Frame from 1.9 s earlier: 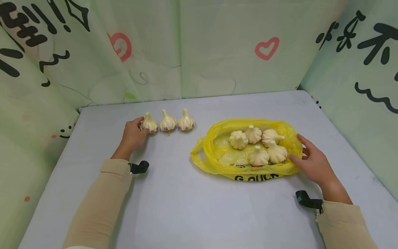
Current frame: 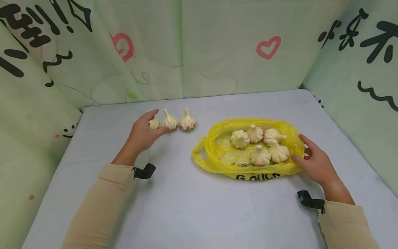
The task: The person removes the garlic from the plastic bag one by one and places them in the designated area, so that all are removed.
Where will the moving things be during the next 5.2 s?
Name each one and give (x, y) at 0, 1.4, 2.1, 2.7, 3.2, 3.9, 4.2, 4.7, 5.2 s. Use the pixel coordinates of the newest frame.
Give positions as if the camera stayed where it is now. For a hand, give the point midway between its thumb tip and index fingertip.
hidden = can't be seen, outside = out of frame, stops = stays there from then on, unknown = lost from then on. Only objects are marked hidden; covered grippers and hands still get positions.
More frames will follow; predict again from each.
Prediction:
left hand: (170, 119) (231, 130) (243, 131) (248, 136) (248, 138) (247, 138) (248, 139) (252, 137) (250, 135)

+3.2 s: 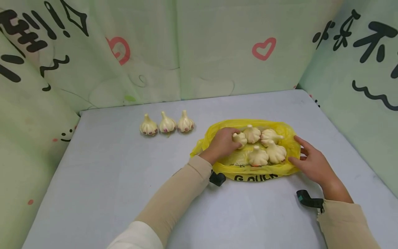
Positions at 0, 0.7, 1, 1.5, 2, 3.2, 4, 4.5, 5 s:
white garlic bulb: (239, 140) (241, 140) (241, 140) (243, 139) (239, 136) (228, 129) (217, 123) (214, 124) (207, 125)
left hand: (245, 138) (245, 139) (246, 140) (250, 138) (248, 135) (233, 132) (219, 124) (219, 126) (216, 125)

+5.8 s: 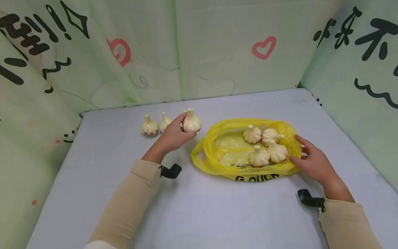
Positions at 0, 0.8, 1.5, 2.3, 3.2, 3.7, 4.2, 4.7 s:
white garlic bulb: (192, 122) (175, 129) (154, 135) (142, 141) (143, 141) (136, 139) (129, 134) (130, 128)
left hand: (197, 121) (183, 131) (161, 137) (149, 142) (148, 142) (141, 140) (133, 134) (133, 130)

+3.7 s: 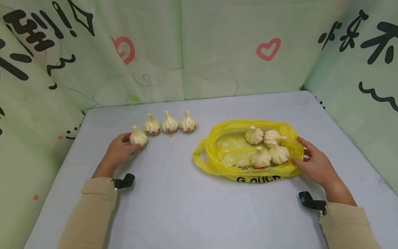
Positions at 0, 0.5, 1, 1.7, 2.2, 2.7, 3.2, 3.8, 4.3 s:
white garlic bulb: (138, 137) (132, 132) (132, 126) (137, 125) stops
left hand: (143, 139) (135, 132) (136, 128) (140, 127) (138, 126) (140, 120) (167, 116) (214, 124) (245, 136)

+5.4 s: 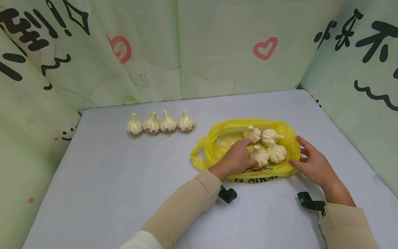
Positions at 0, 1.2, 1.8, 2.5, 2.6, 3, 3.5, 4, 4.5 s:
white garlic bulb: (259, 156) (259, 157) (258, 154) (248, 138) (241, 134) (209, 125) (194, 126) (187, 130) (186, 138)
left hand: (260, 151) (262, 156) (260, 154) (250, 138) (244, 134) (214, 126) (199, 125) (191, 130) (191, 137)

